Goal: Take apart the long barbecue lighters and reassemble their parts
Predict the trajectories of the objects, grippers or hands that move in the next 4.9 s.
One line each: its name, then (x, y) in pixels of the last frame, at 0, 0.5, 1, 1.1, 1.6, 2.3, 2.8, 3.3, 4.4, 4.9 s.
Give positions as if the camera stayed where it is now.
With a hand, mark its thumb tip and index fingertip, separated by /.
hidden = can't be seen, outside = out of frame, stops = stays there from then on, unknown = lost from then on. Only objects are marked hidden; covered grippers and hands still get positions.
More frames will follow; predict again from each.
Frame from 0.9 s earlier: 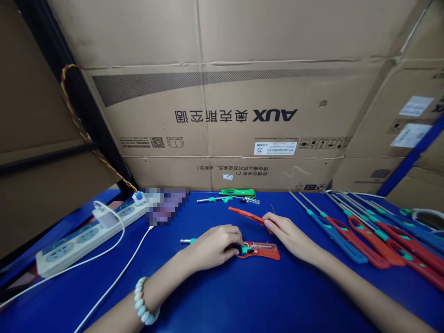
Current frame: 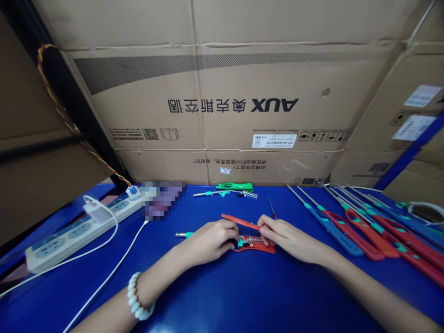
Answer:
red barbecue lighter body with metal nozzle: (243, 244) (238, 242) (238, 243) (238, 242) (238, 242) (235, 242) (235, 243) (235, 244) (235, 232) (233, 227)
red lighter casing half: (246, 224) (254, 213) (251, 218) (251, 217) (257, 218) (250, 239) (249, 242) (249, 243) (248, 232) (247, 227)
left hand: (233, 245)/(239, 247) (227, 228)/(234, 227) (227, 244)/(231, 235) (230, 254)/(234, 237) (223, 253)/(232, 233) (218, 242)/(226, 240) (219, 239)/(223, 242) (218, 239)/(222, 243) (232, 233)/(228, 234) (226, 225)/(223, 226)
right hand: (259, 227)/(264, 236) (264, 216)/(265, 228) (261, 222)/(264, 232) (261, 221)/(264, 232) (266, 220)/(267, 222) (255, 242)/(257, 240) (254, 247)/(255, 242) (253, 248)/(254, 241) (254, 236)/(261, 242) (259, 233)/(263, 237)

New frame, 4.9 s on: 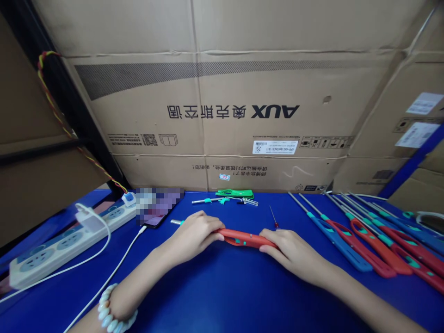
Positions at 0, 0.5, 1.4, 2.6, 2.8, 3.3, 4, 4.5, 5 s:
red barbecue lighter body with metal nozzle: (232, 239) (241, 251) (235, 237) (242, 242) (243, 243) (243, 238) (245, 252) (222, 251) (239, 263)
red lighter casing half: (248, 239) (250, 251) (253, 239) (258, 245) (260, 245) (262, 244) (253, 252) (240, 251) (250, 264)
left hand: (225, 236)/(223, 237) (243, 254)/(232, 254) (226, 230)/(230, 225) (233, 239)/(224, 245) (235, 239)/(227, 243) (232, 234)/(225, 236) (251, 260)/(252, 250) (201, 210)/(197, 196) (247, 268)/(257, 257)
right hand: (261, 245)/(265, 250) (257, 260)/(261, 260) (256, 247)/(264, 249) (260, 251)/(266, 252) (260, 252)/(266, 255) (260, 249)/(266, 253) (247, 260)/(254, 256) (255, 256)/(255, 251) (264, 246)/(263, 243)

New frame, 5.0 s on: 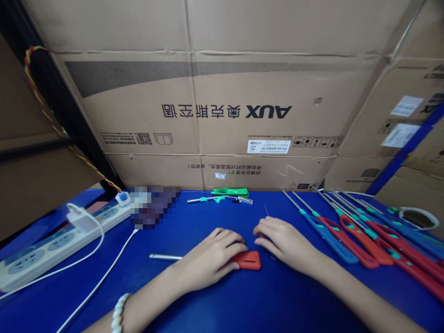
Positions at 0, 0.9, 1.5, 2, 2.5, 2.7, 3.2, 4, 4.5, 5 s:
red barbecue lighter body with metal nozzle: (232, 260) (231, 255) (232, 255) (234, 257) (235, 258) (236, 257) (230, 249) (228, 244) (229, 244) (235, 255)
red lighter casing half: (243, 260) (243, 255) (243, 255) (245, 258) (245, 259) (245, 258) (241, 249) (238, 243) (239, 244) (249, 257)
small screwdriver: (267, 213) (267, 213) (267, 213) (267, 213) (267, 213) (267, 213) (266, 214) (262, 220) (261, 220) (262, 228)
left hand: (240, 264)/(250, 253) (238, 260)/(245, 255) (238, 258)/(245, 254) (241, 260)/(247, 255) (240, 261)/(248, 257) (240, 262)/(248, 256) (235, 253)/(243, 246) (231, 248)/(243, 239) (231, 249)/(244, 240) (240, 261)/(252, 252)
right hand: (257, 243)/(257, 240) (264, 242)/(266, 251) (257, 245)/(254, 249) (259, 248)/(256, 252) (253, 249)/(258, 252) (253, 249)/(259, 251) (256, 235)/(267, 237) (274, 209)/(274, 210) (272, 213)/(269, 212) (265, 227)/(261, 217)

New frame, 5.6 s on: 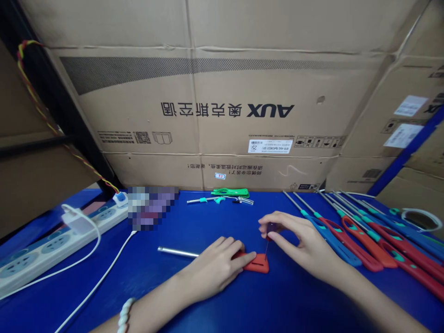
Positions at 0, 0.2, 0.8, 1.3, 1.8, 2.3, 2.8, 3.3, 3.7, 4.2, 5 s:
small screwdriver: (269, 235) (269, 234) (270, 235) (270, 236) (270, 236) (272, 237) (274, 238) (270, 237) (272, 238) (273, 239) (274, 245)
right hand: (270, 232)/(261, 228) (271, 232)/(259, 224) (269, 232)/(259, 221) (271, 233)/(261, 227) (271, 235)/(256, 221) (270, 236)/(259, 227) (271, 234)/(262, 230) (269, 236)/(261, 229) (269, 236)/(264, 233) (271, 242)/(265, 240) (275, 244)/(268, 245)

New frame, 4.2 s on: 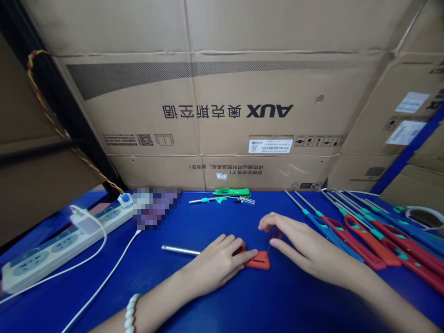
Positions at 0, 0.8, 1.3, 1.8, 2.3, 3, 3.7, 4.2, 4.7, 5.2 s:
red barbecue lighter body with metal nozzle: (240, 258) (240, 258) (226, 253) (241, 249) (297, 220) (315, 225) stops
red lighter casing half: (254, 261) (255, 261) (243, 257) (248, 252) (313, 232) (329, 237) stops
small screwdriver: (273, 238) (280, 242) (283, 236) (292, 245) hidden hidden hidden (295, 220) stops
green lighter casing half: (232, 191) (232, 191) (232, 191) (232, 191) (232, 191) (232, 191) (232, 191) (232, 190) (236, 205) (242, 243)
green lighter casing half: (232, 194) (232, 194) (232, 194) (232, 194) (232, 194) (232, 194) (232, 194) (232, 194) (236, 209) (240, 247)
lighter inner mechanism with metal nozzle: (221, 199) (221, 199) (221, 199) (221, 199) (221, 199) (221, 199) (221, 199) (225, 198) (227, 214) (226, 260)
left hand: (245, 264)/(257, 256) (244, 264)/(257, 256) (212, 256)/(220, 251) (232, 247)/(238, 238) (227, 245)/(236, 233) (226, 245)/(233, 238) (220, 216)/(224, 210) (224, 197)/(225, 192) (225, 213)/(226, 208) (226, 257)/(227, 244)
right hand: (271, 240)/(266, 238) (276, 243)/(268, 243) (270, 233)/(274, 236) (252, 260)/(248, 256) (298, 219)/(301, 224) (280, 222)/(277, 226) (266, 216)/(258, 210) (243, 202)/(236, 192) (250, 219)/(239, 207) (268, 265)/(245, 243)

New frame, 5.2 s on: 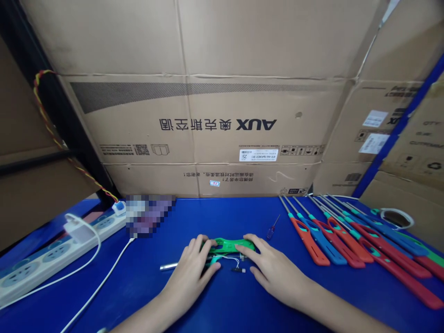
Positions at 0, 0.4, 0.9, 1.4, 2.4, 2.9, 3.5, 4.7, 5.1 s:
green lighter casing half: (231, 244) (232, 246) (233, 246) (227, 235) (220, 228) (230, 232) stops
lighter inner mechanism with metal nozzle: (216, 259) (227, 262) (217, 259) stops
left hand: (218, 260)/(219, 248) (229, 257)/(231, 236) (232, 257)/(234, 243) (224, 243)/(225, 235) (214, 230)/(217, 231) (221, 237)/(231, 235) (230, 230)/(230, 235) (231, 229)/(231, 236) (231, 229)/(227, 235)
right hand: (257, 266)/(236, 247) (255, 254)/(240, 239) (255, 234)/(249, 238) (253, 238)/(251, 241) (251, 244)/(248, 254) (252, 243)/(248, 251) (256, 253)/(259, 261) (255, 267)/(258, 263) (254, 268)/(257, 263)

